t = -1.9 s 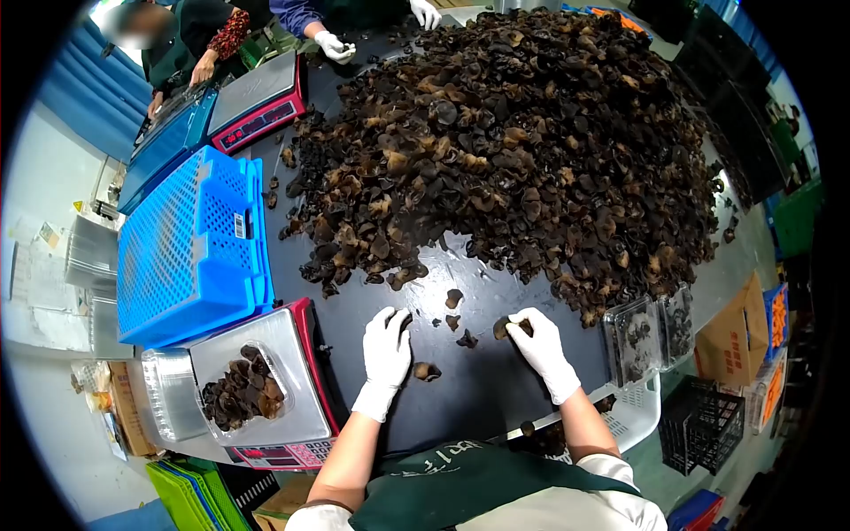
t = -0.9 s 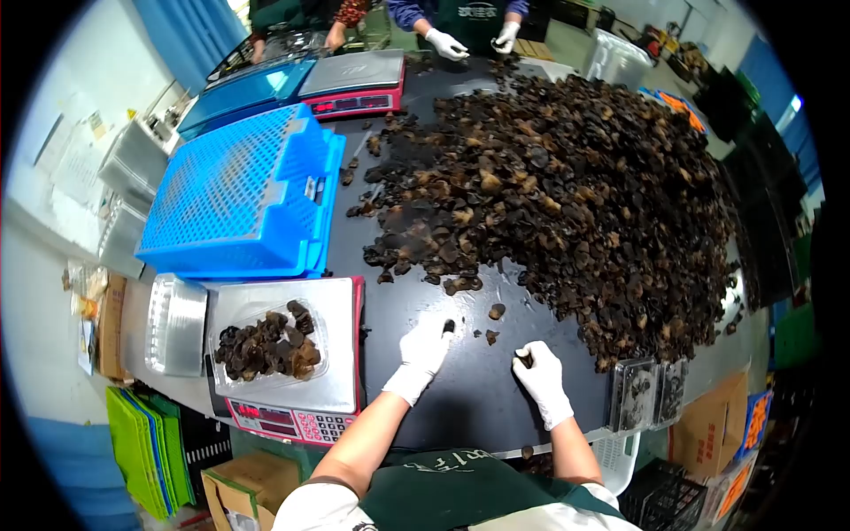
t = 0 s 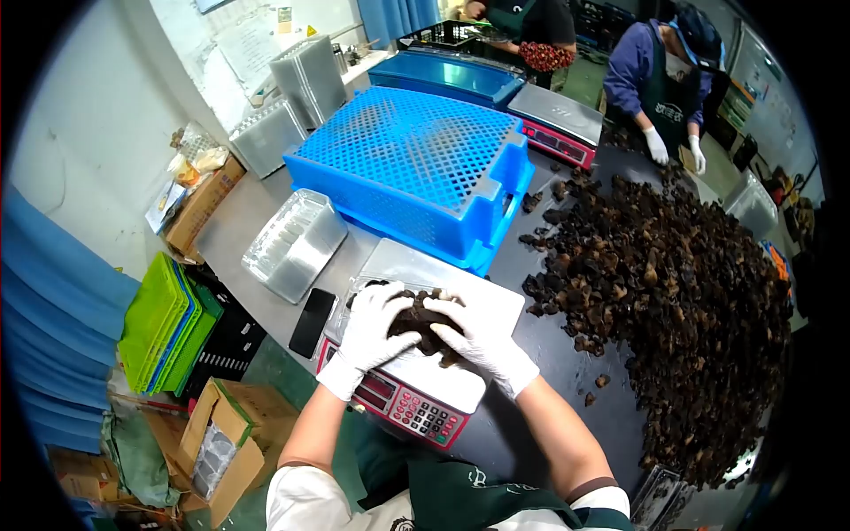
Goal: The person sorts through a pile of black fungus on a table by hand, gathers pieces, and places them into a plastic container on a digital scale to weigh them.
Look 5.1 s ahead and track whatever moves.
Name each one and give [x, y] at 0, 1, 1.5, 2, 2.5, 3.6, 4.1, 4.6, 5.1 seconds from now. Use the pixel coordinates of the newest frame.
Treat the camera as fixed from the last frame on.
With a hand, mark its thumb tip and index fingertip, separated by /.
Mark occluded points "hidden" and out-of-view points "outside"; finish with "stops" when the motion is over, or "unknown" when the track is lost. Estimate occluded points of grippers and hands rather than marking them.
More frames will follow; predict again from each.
clear plastic tray of black fungus: [416, 319] [416, 319] [416, 319] [416, 319] [416, 319] [416, 319] [416, 319] [416, 319] [443, 337]
left hand: [415, 338]/[406, 300] [399, 351]/[385, 279] [420, 363]/[403, 295] [332, 320]/[322, 294] [408, 347]/[399, 317] [340, 326]/[332, 300] [368, 332]/[365, 319] [355, 326]/[356, 314] [371, 331]/[369, 320]
right hand: [438, 334]/[432, 306] [449, 337]/[449, 312] [460, 315]/[459, 306] [499, 323]/[499, 317] [423, 329]/[422, 327] [550, 402]/[561, 406] [456, 308]/[466, 308] [585, 401]/[584, 404] [514, 389]/[520, 362]

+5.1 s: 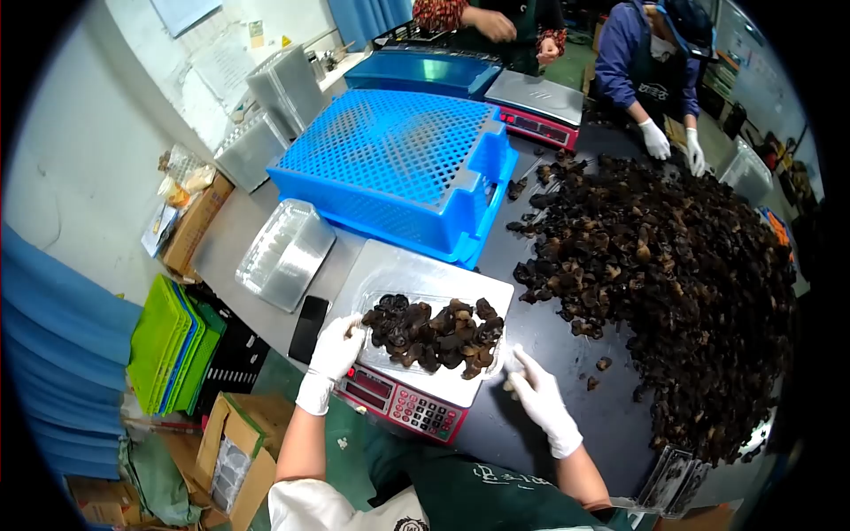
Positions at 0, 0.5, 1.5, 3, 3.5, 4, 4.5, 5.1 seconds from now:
clear plastic tray of black fungus: [430, 333] [462, 363] [410, 189] [395, 116] stops
clear plastic tray: hidden hidden hidden [405, 325] [423, 332] [417, 323] stops
left hand: [363, 332]/[361, 322] [384, 369]/[383, 347] [353, 218]/[350, 210] [386, 343]/[390, 342] [416, 374]/[428, 367] [408, 373]/[411, 356] [540, 412]/[542, 378] [576, 421]/[588, 408]
right hand: [510, 380]/[514, 352] [525, 397]/[534, 364] [483, 228]/[486, 211] [609, 384]/[611, 376] [574, 335]/[573, 330] [567, 340]/[563, 338] [541, 515]/[545, 517] [651, 424]/[651, 417]

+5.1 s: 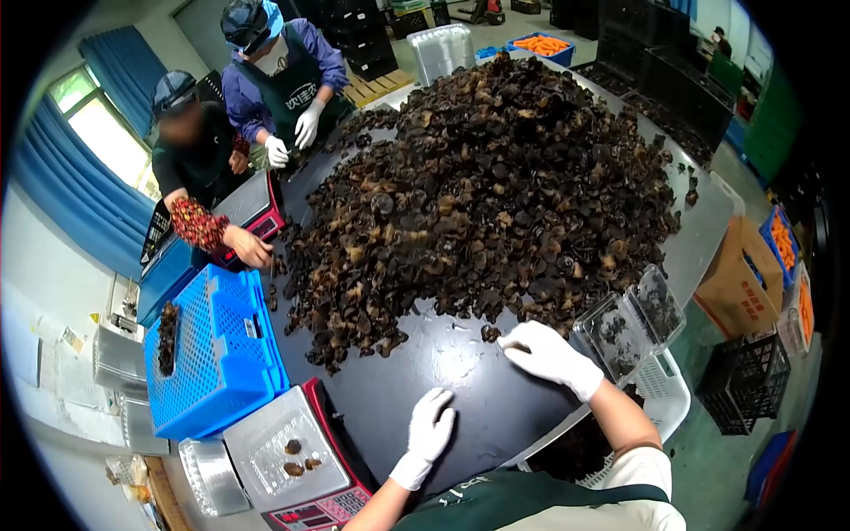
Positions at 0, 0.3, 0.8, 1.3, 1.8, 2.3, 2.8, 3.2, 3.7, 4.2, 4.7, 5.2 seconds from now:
handful of black fungus: hidden hidden hidden hidden [396, 425] [396, 425] [396, 425] [407, 433] [422, 428] stops
left hand: [450, 412]/[448, 395] [430, 404]/[412, 381] [394, 374]/[372, 353] [420, 431]/[415, 421] [415, 467]/[418, 462] [402, 453]/[404, 445] [466, 440]/[475, 422] [402, 445]/[405, 422] [418, 460]/[429, 447] [407, 379]/[405, 358] [433, 393]/[422, 388] [403, 396]/[397, 383]
right hand: [508, 353]/[506, 345] [456, 236]/[470, 215] [418, 351]/[414, 344] [459, 444]/[439, 425] [497, 415]/[486, 405] [433, 432]/[427, 420] [536, 435]/[527, 433] [441, 457]/[433, 448] [494, 413]/[487, 390] [464, 353]/[457, 336] [470, 395]/[471, 381] [513, 390]/[508, 376]

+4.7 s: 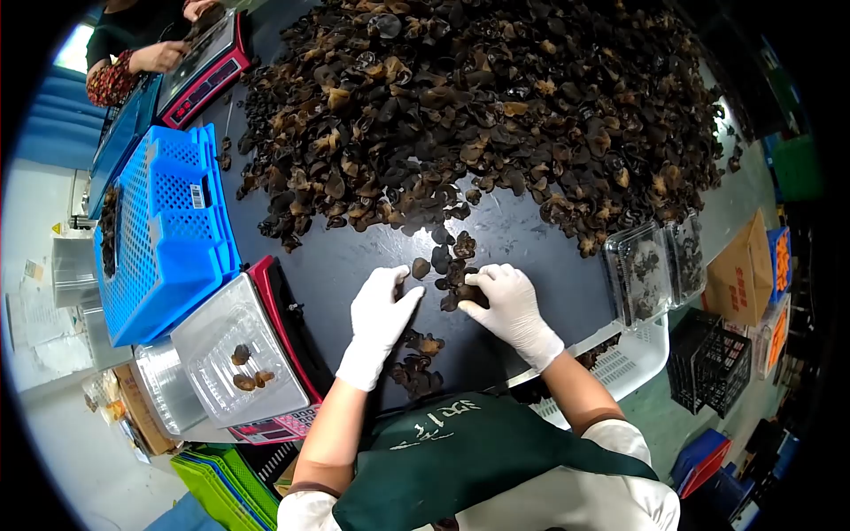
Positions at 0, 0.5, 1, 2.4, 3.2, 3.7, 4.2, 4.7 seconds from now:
left hand: [420, 291]/[406, 281] [379, 286]/[374, 269] [388, 280]/[392, 269] [366, 348]/[373, 336] [362, 275]/[359, 259] [374, 237]/[364, 228] [372, 279]/[351, 254] [415, 408]/[383, 351]
right hand: [467, 300]/[472, 281] [527, 309]/[522, 286] [417, 351]/[407, 312] [421, 352]/[415, 346] [448, 333]/[441, 331] [446, 312]/[440, 307] [516, 379]/[505, 336] [474, 373]/[462, 331]

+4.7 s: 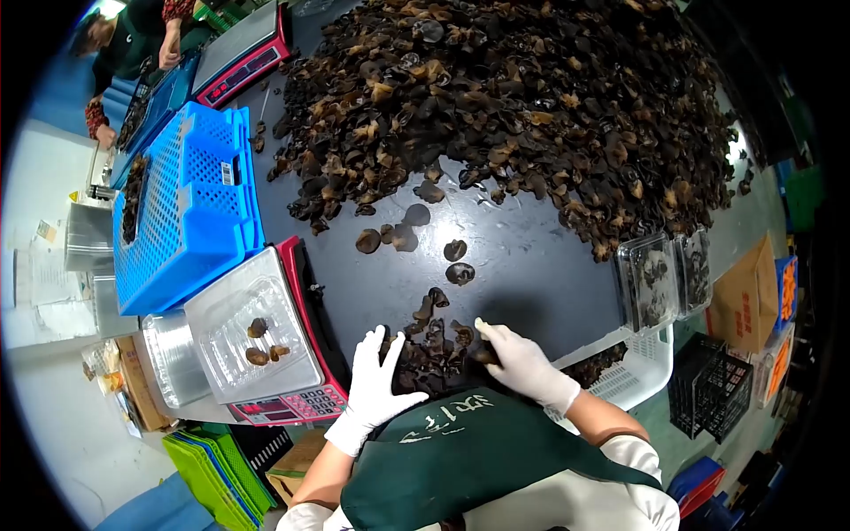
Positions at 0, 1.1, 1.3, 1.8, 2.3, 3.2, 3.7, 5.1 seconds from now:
handful of black fungus: [433, 349] [399, 353] [403, 353] [414, 346] [414, 346] [386, 344] [431, 275] [250, 337]
left hand: [426, 396]/[401, 336] [421, 394]/[364, 332] [424, 399]/[368, 337] [390, 355]/[379, 341] [477, 436]/[490, 407] [423, 394]/[352, 342] [387, 374]/[385, 359] [376, 354]/[374, 343]
right hand: [487, 365]/[478, 322] [424, 377]/[395, 319] [441, 382]/[410, 325] [458, 333]/[455, 304] [565, 300]/[565, 277] [405, 358]/[381, 338] [415, 286]/[419, 274] [347, 378]/[332, 354]

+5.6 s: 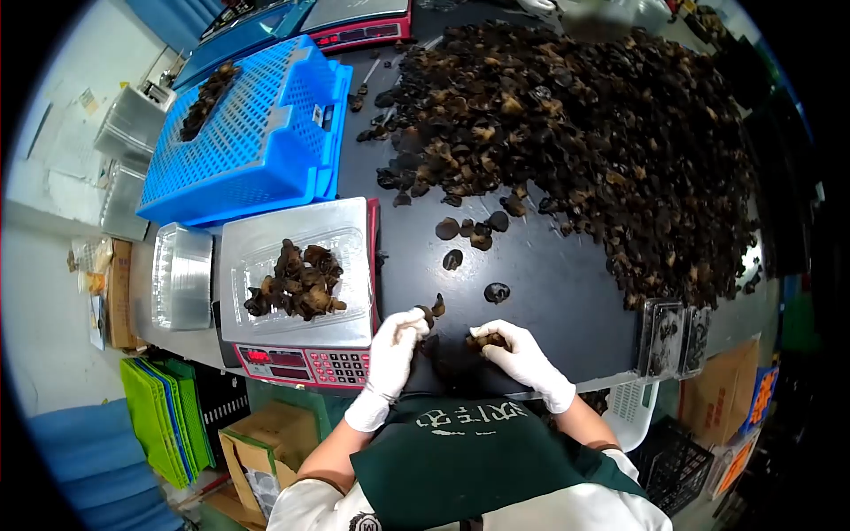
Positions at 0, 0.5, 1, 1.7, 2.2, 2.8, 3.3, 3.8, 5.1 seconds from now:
clear plastic tray: [295, 281] [295, 281] [295, 281] [295, 281] [295, 281] [295, 281] [295, 281] [295, 281] [323, 289]
small handful of black fungus: [474, 231] [474, 231] [474, 231] [481, 236] [543, 268] [481, 268] [278, 286] hidden hidden
left hand: [415, 330]/[419, 314] [438, 374]/[445, 303] [460, 368]/[457, 335] [495, 253]/[482, 214] [463, 268]/[458, 259] [312, 300]/[315, 282] [265, 270]/[268, 265] [204, 297]/[225, 269] [296, 292]/[288, 276]
right hand: [481, 349]/[471, 335] [528, 386]/[517, 368] [520, 312]/[511, 304] [493, 218]/[495, 189] [555, 244]/[544, 246] [488, 238]/[469, 244] [275, 296]/[260, 267] [424, 190]/[421, 176] [370, 246]/[356, 220]

